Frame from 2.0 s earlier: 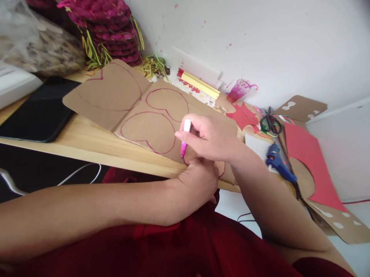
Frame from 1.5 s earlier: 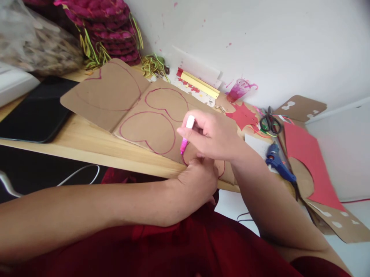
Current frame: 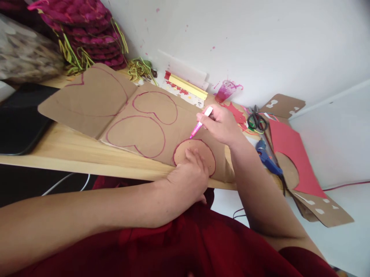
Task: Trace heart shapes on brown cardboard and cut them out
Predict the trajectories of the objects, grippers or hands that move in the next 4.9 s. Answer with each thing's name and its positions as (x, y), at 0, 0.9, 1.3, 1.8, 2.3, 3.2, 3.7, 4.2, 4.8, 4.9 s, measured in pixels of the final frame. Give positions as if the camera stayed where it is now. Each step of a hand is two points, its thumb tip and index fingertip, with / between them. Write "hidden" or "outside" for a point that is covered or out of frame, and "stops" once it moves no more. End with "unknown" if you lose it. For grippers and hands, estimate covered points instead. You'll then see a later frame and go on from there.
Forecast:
pink and white marker: (201, 122) (214, 127) (210, 127) (227, 128) (230, 149) (241, 159) (232, 156) (236, 162) (231, 167) (231, 167)
cardboard heart template: (195, 156) (194, 156) (194, 156) (196, 156) (199, 155) (201, 148) (196, 148) (199, 148) (210, 128) (211, 127)
left hand: (206, 195)/(203, 158) (204, 192)/(202, 157) (201, 188)/(202, 156) (202, 187)/(198, 167) (182, 167)/(196, 142) (185, 152)/(186, 146) (181, 152)/(187, 129) (187, 151)/(198, 135) (201, 132)/(198, 125) (202, 132)/(199, 125)
right hand: (197, 115)/(205, 122) (211, 120)/(218, 126) (209, 119)/(215, 126) (234, 117)/(230, 126) (241, 140)/(235, 149) (255, 152)/(246, 156) (247, 148)/(236, 153) (250, 155)/(242, 159) (244, 159)/(236, 163) (244, 159)/(236, 163)

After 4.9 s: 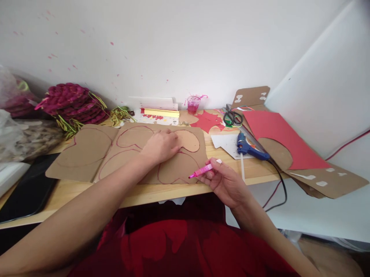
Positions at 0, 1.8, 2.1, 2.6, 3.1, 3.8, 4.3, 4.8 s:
pink and white marker: (204, 169) (204, 149) (196, 138) (193, 142) (193, 141) (196, 140) (201, 139) (200, 140)
cardboard heart template: (183, 140) (178, 142) (179, 142) (179, 143) (178, 142) (175, 143) (178, 144) (179, 144)
left hand: (179, 146)/(177, 141) (172, 146)/(174, 144) (169, 146)/(174, 142) (166, 146)/(172, 137) (166, 146)/(172, 137) (165, 126)/(160, 134) (177, 147)/(184, 145) (177, 146)/(181, 148)
right hand: (211, 159)/(209, 164) (210, 143)/(210, 147) (200, 130)/(202, 136) (197, 135)/(197, 139) (198, 135)/(197, 139) (202, 133)/(203, 137) (206, 132)/(208, 137) (206, 133)/(207, 137)

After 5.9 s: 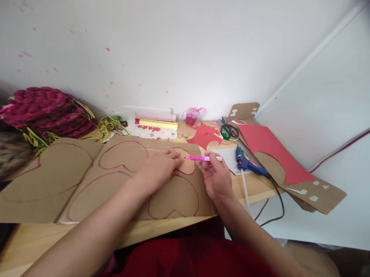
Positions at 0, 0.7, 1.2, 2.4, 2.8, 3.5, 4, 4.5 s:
pink and white marker: (203, 158) (204, 105) (196, 110) (203, 108) (188, 124) (168, 141) (164, 143) (167, 141)
right hand: (211, 152)/(209, 155) (203, 101)/(203, 104) (193, 109)/(196, 112) (202, 106)/(201, 108) (188, 117)/(191, 122) (167, 136)/(170, 140) (162, 138)/(166, 143) (166, 135)/(168, 138)

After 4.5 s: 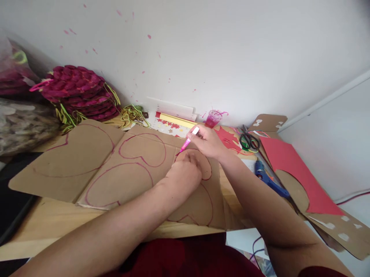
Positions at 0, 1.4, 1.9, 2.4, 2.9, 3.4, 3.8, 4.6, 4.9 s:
pink and white marker: (188, 141) (206, 138) (207, 139) (206, 139) (208, 140) (211, 143) (217, 149) (212, 147) (212, 148)
right hand: (189, 134)/(190, 138) (205, 133)/(207, 137) (208, 134)/(208, 137) (205, 134)/(206, 137) (208, 136)/(208, 139) (211, 139)/(212, 143) (216, 146)/(216, 149) (211, 144)/(209, 146) (211, 146)/(210, 147)

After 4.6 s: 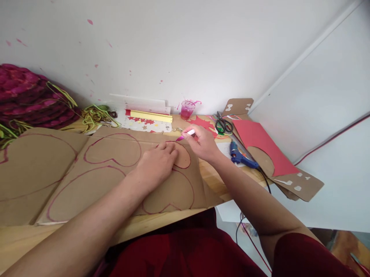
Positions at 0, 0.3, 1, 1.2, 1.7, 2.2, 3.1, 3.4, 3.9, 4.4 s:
pink and white marker: (186, 135) (187, 137) (195, 142) (195, 142) (194, 143) (199, 147) (203, 162) (201, 147) (198, 145) (199, 149)
right hand: (184, 133)/(184, 136) (185, 135)/(184, 136) (193, 140)/(192, 143) (193, 141)/(192, 143) (193, 142)/(191, 144) (198, 147)/(197, 149) (202, 162)/(200, 165) (200, 146)/(199, 148) (196, 143)/(196, 146) (198, 147)/(198, 148)

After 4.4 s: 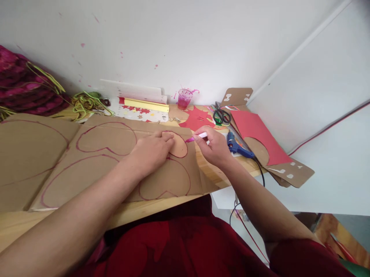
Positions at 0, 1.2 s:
pink and white marker: (196, 138) (197, 152)
left hand: (166, 147)/(173, 144) (165, 149)/(179, 148)
right hand: (195, 136)/(195, 138) (197, 150)/(197, 152)

